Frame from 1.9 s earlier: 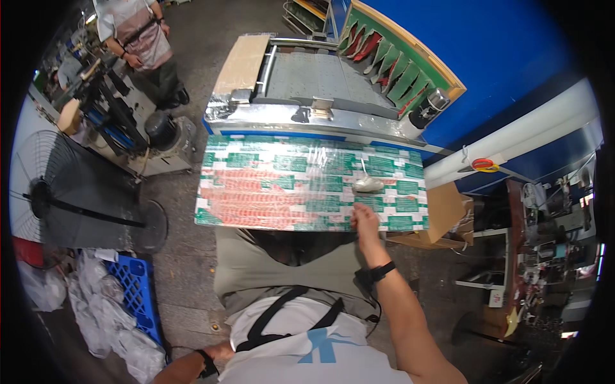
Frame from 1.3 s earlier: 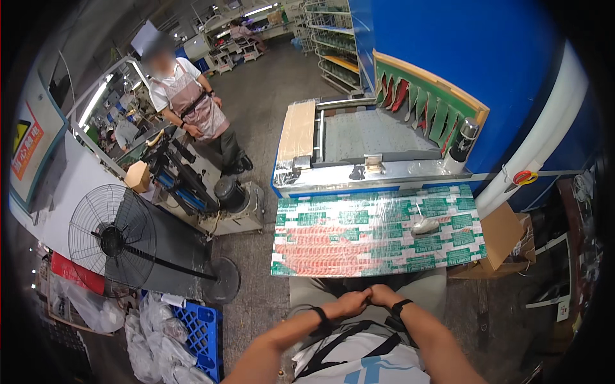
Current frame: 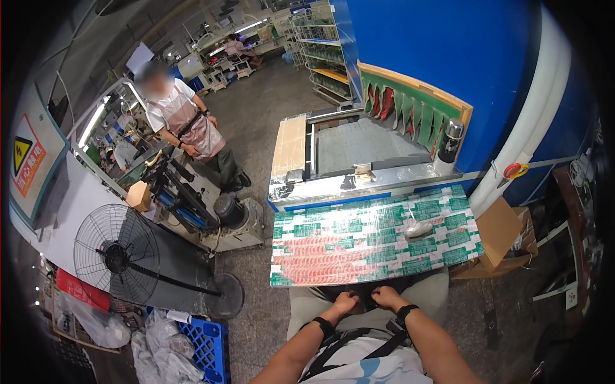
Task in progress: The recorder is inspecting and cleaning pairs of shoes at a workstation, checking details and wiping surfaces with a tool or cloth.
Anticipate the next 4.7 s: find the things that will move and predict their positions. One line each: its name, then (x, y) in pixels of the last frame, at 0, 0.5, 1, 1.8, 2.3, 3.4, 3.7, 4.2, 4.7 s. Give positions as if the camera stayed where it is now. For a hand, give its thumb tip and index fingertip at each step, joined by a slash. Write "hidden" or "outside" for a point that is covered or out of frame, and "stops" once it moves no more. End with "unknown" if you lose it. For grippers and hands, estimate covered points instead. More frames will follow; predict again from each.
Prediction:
left hand: (359, 296)/(358, 294) (358, 297)/(359, 296) (358, 297)/(357, 295) (358, 297)/(358, 296) (369, 306)/(374, 302) (307, 265)/(291, 237) (317, 260)/(304, 246) (301, 228)/(308, 223) (284, 235)/(281, 232)
right hand: (371, 296)/(373, 294) (371, 295)/(373, 294) (371, 295)/(372, 293) (371, 295)/(371, 294) (373, 298)/(374, 296) (323, 315)/(325, 317) (287, 329)/(295, 339) (308, 345)/(321, 345) (307, 366)/(300, 359)

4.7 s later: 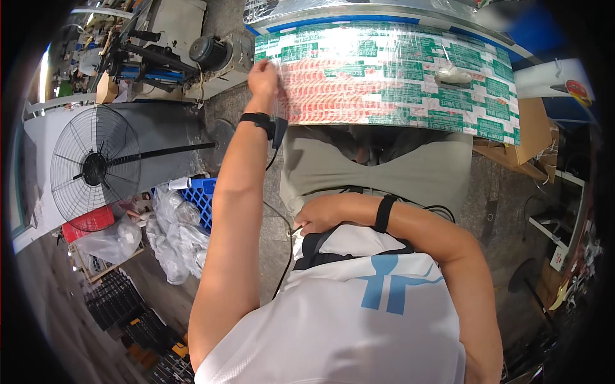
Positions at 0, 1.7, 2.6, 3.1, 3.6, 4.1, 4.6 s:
left hand: (273, 62)/(270, 59) (303, 98)/(292, 82) (308, 93)/(296, 78) (308, 93)/(297, 78) (310, 99)/(299, 83) (307, 90)/(296, 74) (312, 93)/(301, 77)
right hand: (304, 233)/(297, 222) (369, 154)/(371, 151) (362, 145)/(362, 147) unknown

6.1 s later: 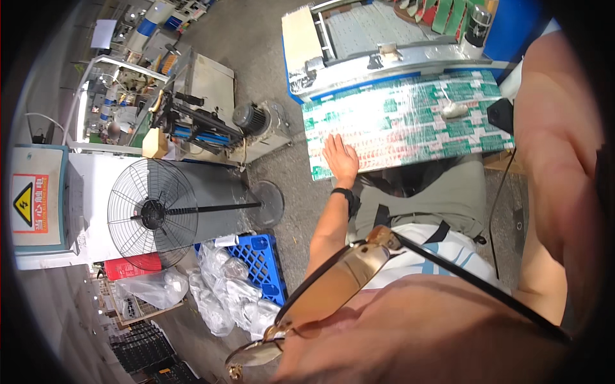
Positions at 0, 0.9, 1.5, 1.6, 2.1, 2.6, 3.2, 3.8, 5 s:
left hand: (350, 146)/(339, 135) (351, 147)/(340, 135) (351, 148)/(339, 136) (351, 148)/(340, 135) (351, 147)/(340, 135) (348, 148)/(337, 136) (352, 150)/(342, 138) (348, 151)/(338, 139) (318, 127)/(303, 121)

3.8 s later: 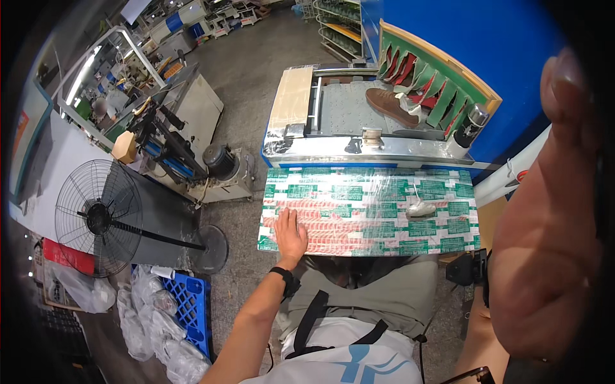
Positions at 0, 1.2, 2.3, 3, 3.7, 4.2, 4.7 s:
pair of brown sneakers: (395, 106) (395, 106) (384, 104) (381, 106) (314, 98) (300, 104) (300, 104)
left hand: (301, 226)/(293, 212) (278, 193)/(265, 183) (277, 193)/(262, 185) (283, 192)/(267, 184) (289, 189)/(272, 181) (288, 190)/(271, 182) (284, 190)/(268, 182)

